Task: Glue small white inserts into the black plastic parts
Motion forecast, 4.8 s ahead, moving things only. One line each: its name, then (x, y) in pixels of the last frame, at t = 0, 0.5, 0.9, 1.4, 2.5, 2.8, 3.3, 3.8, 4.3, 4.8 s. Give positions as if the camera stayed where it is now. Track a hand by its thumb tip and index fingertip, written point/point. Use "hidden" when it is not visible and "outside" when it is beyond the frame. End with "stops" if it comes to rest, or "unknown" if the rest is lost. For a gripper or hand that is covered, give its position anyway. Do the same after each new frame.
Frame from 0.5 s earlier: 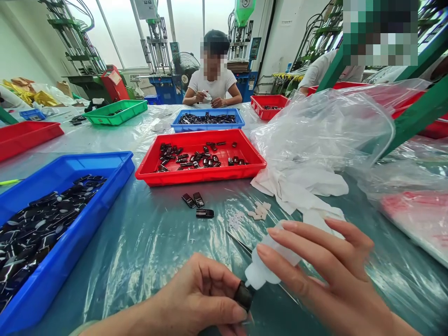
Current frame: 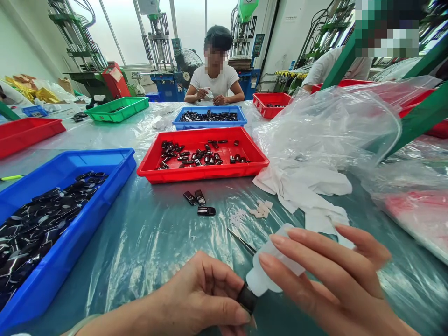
translucent glue bottle: (276, 263) (275, 263) (277, 264) (275, 262) (275, 249) (288, 213) (288, 203) (279, 248) (271, 256) (275, 249)
left hand: (259, 314)/(264, 322) (259, 318)/(264, 322) (256, 314)/(258, 317) (256, 316)/(260, 321) (253, 319)/(258, 320) (252, 318)/(256, 303) (243, 312)/(258, 301) (249, 318)/(255, 315) (248, 320)/(254, 317) (249, 320)/(253, 311)
right hand: (298, 281)/(261, 261) (295, 271)/(260, 259) (301, 273)/(265, 261) (295, 266)/(264, 258) (291, 238)/(265, 239) (280, 220)/(281, 201) (279, 211)/(280, 200) (292, 238)/(268, 239) (292, 260)/(259, 256) (291, 244)/(266, 244)

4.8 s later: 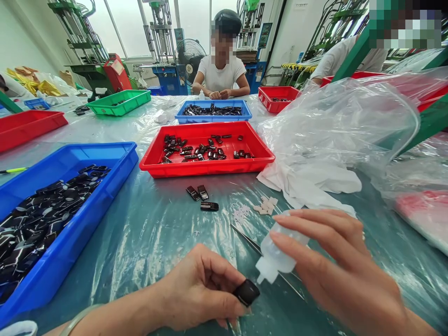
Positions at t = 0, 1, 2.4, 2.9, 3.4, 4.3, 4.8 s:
black plastic key-fob shell: (246, 293) (237, 276) (242, 290) (242, 291) (238, 283) (232, 279) (231, 279)
translucent glue bottle: (282, 246) (298, 200) (295, 203) stops
small white insert: hidden hidden hidden (262, 212) (258, 239) (236, 276) (234, 276)
left hand: (255, 317)/(258, 308) (249, 288)/(247, 289) (250, 308)/(256, 287) (246, 301)/(252, 290) (242, 295)/(251, 285) (242, 291)/(257, 294) (249, 289)/(257, 291)
right hand: (299, 242)/(273, 241) (285, 206)/(290, 200) (265, 219)/(260, 226) (270, 222)/(258, 218) (258, 242)/(255, 247) (249, 279)/(230, 284) (256, 286)/(235, 287)

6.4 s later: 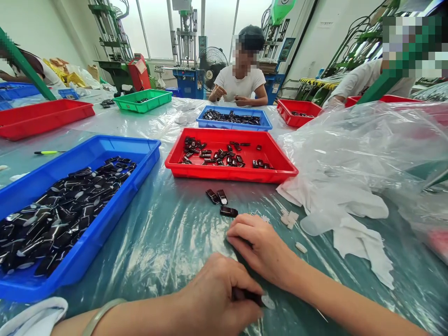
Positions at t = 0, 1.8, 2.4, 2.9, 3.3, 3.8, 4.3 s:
black plastic key-fob shell: (251, 298) (251, 278) (154, 213) hidden hidden hidden hidden
black plastic key-fob shell: (228, 212) (228, 212) (228, 212) (228, 212) (232, 210) (249, 242) (267, 264)
small white insert: hidden (257, 274) (169, 204) hidden hidden hidden hidden
left hand: (252, 308)/(271, 313) (258, 288)/(263, 299) (179, 222)/(182, 216) unknown
right hand: (232, 234)/(231, 246) (273, 286)/(259, 280) (278, 276)/(262, 261) (278, 287)/(260, 284) (285, 281)/(268, 280) (289, 269)/(271, 248) (270, 281)/(266, 269)

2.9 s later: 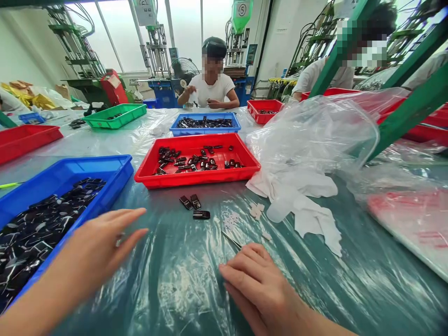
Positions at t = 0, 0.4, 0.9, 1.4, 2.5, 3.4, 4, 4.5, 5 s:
translucent glue bottle: (281, 207) (281, 207) (281, 207) (281, 207) (280, 204) (272, 251) hidden hidden (269, 258)
black plastic key-fob shell: (201, 215) (204, 213) (215, 241) (228, 258) (218, 250) (240, 286) (241, 290) stops
right hand: (233, 277)/(218, 278) (238, 270)/(224, 273) (242, 258)/(224, 243) (226, 273)/(224, 263) (272, 207)/(271, 204) (274, 244)/(253, 240) unknown

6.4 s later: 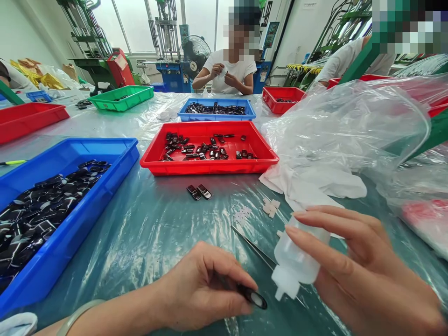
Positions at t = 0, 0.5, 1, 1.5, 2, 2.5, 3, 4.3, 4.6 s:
translucent glue bottle: (299, 254) (293, 266) (292, 267) (290, 267) (299, 218) (299, 196) (297, 200) (290, 257) (286, 261)
black plastic key-fob shell: (253, 298) (254, 296) (254, 297) (255, 299) (249, 280) (246, 276) (251, 296) (251, 288) (251, 289)
left hand: (261, 314)/(268, 297) (259, 315)/(265, 304) (260, 317)/(264, 306) (262, 320)/(268, 309) (261, 296)/(259, 299) (258, 288)/(257, 294) (249, 305)/(266, 288) (258, 309)/(261, 296) (257, 310)/(262, 303)
right hand: (316, 243)/(283, 233) (322, 274)/(277, 254) (319, 269)/(276, 253) (318, 277)/(275, 255) (291, 222)/(286, 201) (286, 202)/(293, 203) (283, 208)/(290, 201) (311, 256)/(273, 248) (309, 265)/(268, 257)

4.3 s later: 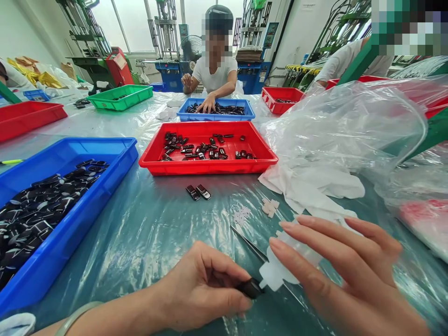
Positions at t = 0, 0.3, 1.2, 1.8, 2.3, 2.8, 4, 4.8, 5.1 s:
translucent glue bottle: (289, 258) (285, 261) (299, 241) (291, 257) (286, 262) (286, 262) (296, 199) (295, 204) (295, 204)
black plastic key-fob shell: (251, 288) (251, 289) (252, 301) (252, 293) (251, 293) (252, 293) (244, 273) (244, 270) (248, 289)
left hand: (257, 309)/(260, 296) (256, 311)/(262, 304) (256, 312)/(267, 294) (254, 315)/(261, 301) (256, 316)/(259, 306) (256, 312)/(261, 310) (256, 294)/(257, 289) (254, 279)/(253, 282) (253, 305)/(257, 293)
right hand: (310, 256)/(272, 248) (308, 265)/(267, 258) (304, 234)/(283, 214) (304, 253)/(271, 245) (301, 264)/(266, 254) (302, 268)/(267, 257) (283, 201)/(284, 198) (281, 231)/(280, 238) (278, 232)/(280, 244)

